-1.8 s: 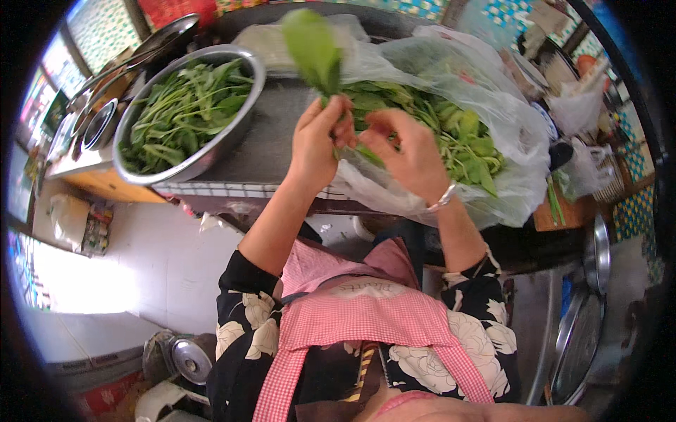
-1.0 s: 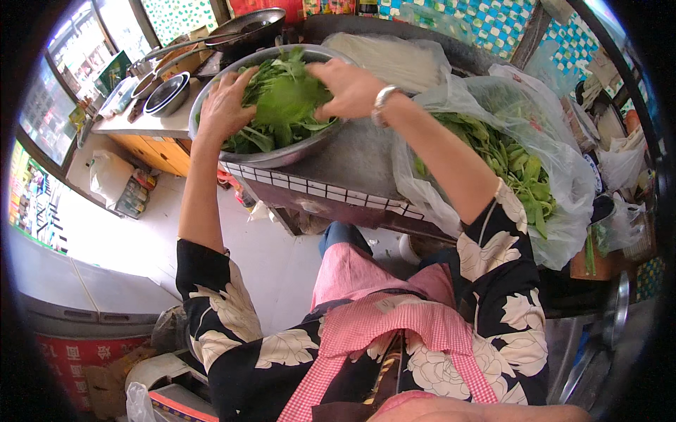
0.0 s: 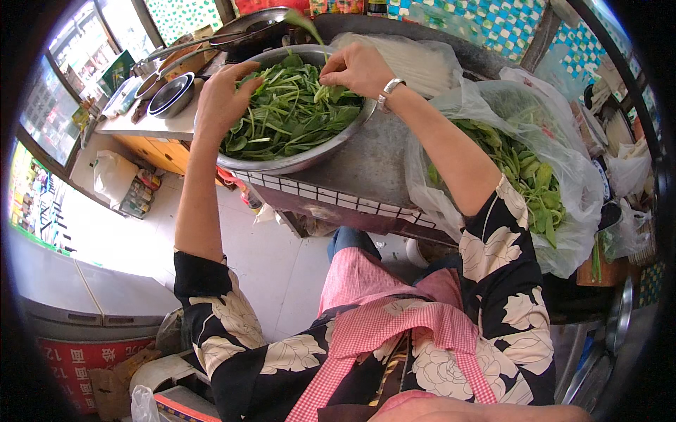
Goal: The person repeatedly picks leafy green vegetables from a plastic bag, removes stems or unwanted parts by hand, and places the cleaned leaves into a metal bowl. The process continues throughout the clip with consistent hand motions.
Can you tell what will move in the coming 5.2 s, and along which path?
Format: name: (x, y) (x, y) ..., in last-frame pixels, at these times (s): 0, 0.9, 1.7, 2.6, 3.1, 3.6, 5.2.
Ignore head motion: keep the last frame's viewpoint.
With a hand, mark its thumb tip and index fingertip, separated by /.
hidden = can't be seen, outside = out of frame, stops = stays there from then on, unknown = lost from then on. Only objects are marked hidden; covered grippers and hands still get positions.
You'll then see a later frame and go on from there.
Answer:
pile of trimmed leafy greens: (287, 111) (288, 118) (270, 114) (269, 112) (293, 108) stops
dark green leafy stalk: hidden hidden hidden hidden (269, 84) (244, 52) (272, 53)
left hand: (260, 84)/(255, 62) (286, 66)/(283, 62) (239, 113)/(235, 89) (235, 72)/(240, 58) (272, 101)/(259, 86) (258, 53)/(259, 48) (250, 65)/(253, 58)
right hand: (323, 83)/(323, 76) (294, 68)/(289, 64) (293, 125)/(275, 97) (307, 92)/(274, 85) (290, 77)/(288, 73) (272, 68)/(271, 62) (316, 38)/(313, 37)

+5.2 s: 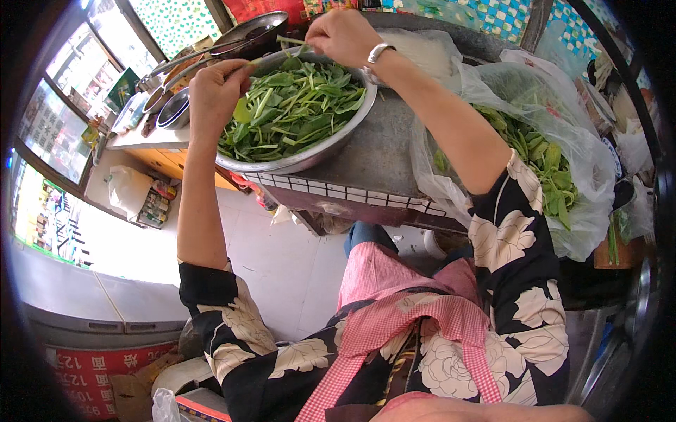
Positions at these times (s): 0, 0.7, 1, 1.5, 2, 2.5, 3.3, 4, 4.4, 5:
green sprig with rounded leaves: hidden hidden hidden hidden hidden hidden hidden (455, 142) (455, 136) (469, 144)
left hand: (249, 72)/(251, 64) (295, 121)/(292, 92) (463, 191)/(467, 167) (424, 151)/(431, 143) (440, 137)/(440, 133) (436, 178)/(447, 175) (458, 158)/(459, 145) (438, 131)/(441, 126) (439, 128)/(442, 121) (475, 158)/(461, 120)
right hand: (309, 39)/(307, 38) (489, 154)/(483, 138) (504, 167)/(504, 150) (496, 172)/(497, 166) (480, 165)/(482, 154) (493, 168)/(499, 166) (487, 172)/(492, 160) (502, 164)/(500, 164) (505, 163)/(506, 162) (483, 171)/(486, 164)

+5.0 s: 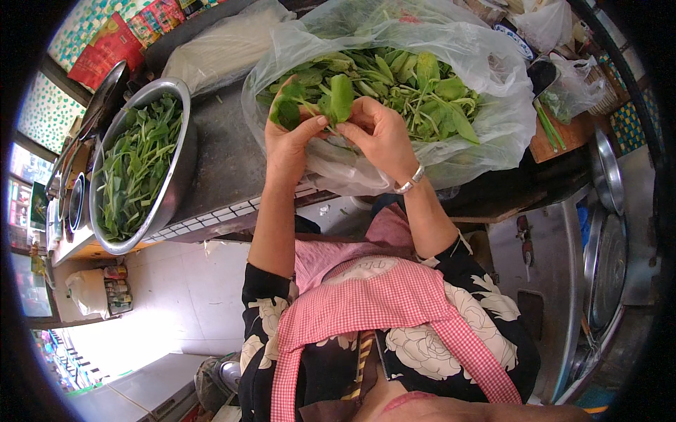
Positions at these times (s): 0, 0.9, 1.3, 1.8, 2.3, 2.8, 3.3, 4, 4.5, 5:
green sprig with rounded leaves: (308, 105) (262, 129) (244, 132) (94, 156) (127, 151) (167, 147) stops
green sprig with thick pale stem: hidden hidden hidden (364, 87) (350, 71) (381, 89) (363, 104) (232, 144) hidden hidden
small bunch of leafy stalks: hidden hidden hidden hidden hidden hidden hidden hidden (349, 113) (329, 96)
left hand: (323, 117)/(297, 82) (304, 148)/(299, 137) (294, 146)/(290, 134) (135, 157)/(112, 150) (188, 143)/(178, 123) (354, 139)/(356, 123) (334, 153)/(339, 149) (217, 170)/(216, 160) (163, 159)/(154, 146) (334, 112)/(331, 97)
right hand: (340, 124)/(342, 115) (328, 162)/(330, 154) (312, 154)/(318, 148) (382, 102)/(377, 92) (362, 85)/(365, 84) (391, 82)/(386, 83) (367, 100)/(360, 103) (397, 87)/(397, 74) (348, 123)/(357, 111) (350, 123)/(352, 105)

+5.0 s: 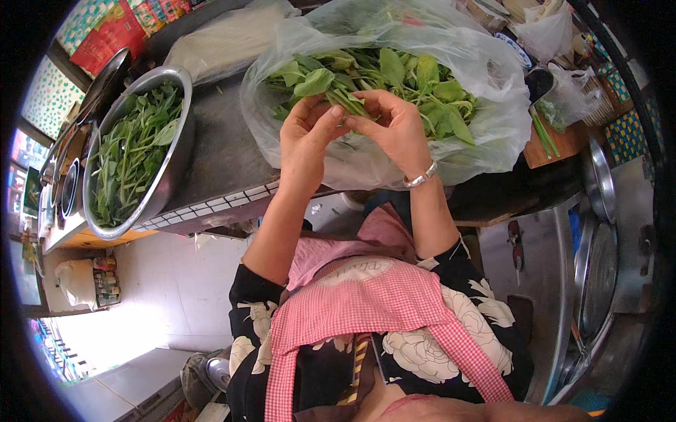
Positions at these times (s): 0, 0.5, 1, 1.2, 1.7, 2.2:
small bunch of leafy stalks: (330, 91) (310, 112) (307, 105) (320, 90) (301, 119) (291, 123)
slender green leafy stalk: hidden hidden (340, 83) (355, 71) (305, 121) (295, 125)
left hand: (334, 107)/(331, 92) (319, 120)/(310, 105) (314, 120)/(319, 112) (332, 130)/(337, 121) (337, 129)/(342, 118) (326, 126)/(328, 114)
right hand: (349, 118)/(352, 102) (378, 102)/(376, 94) (364, 116)/(369, 105) (373, 110)/(376, 103) (349, 126)/(351, 113) (344, 132)/(343, 115)

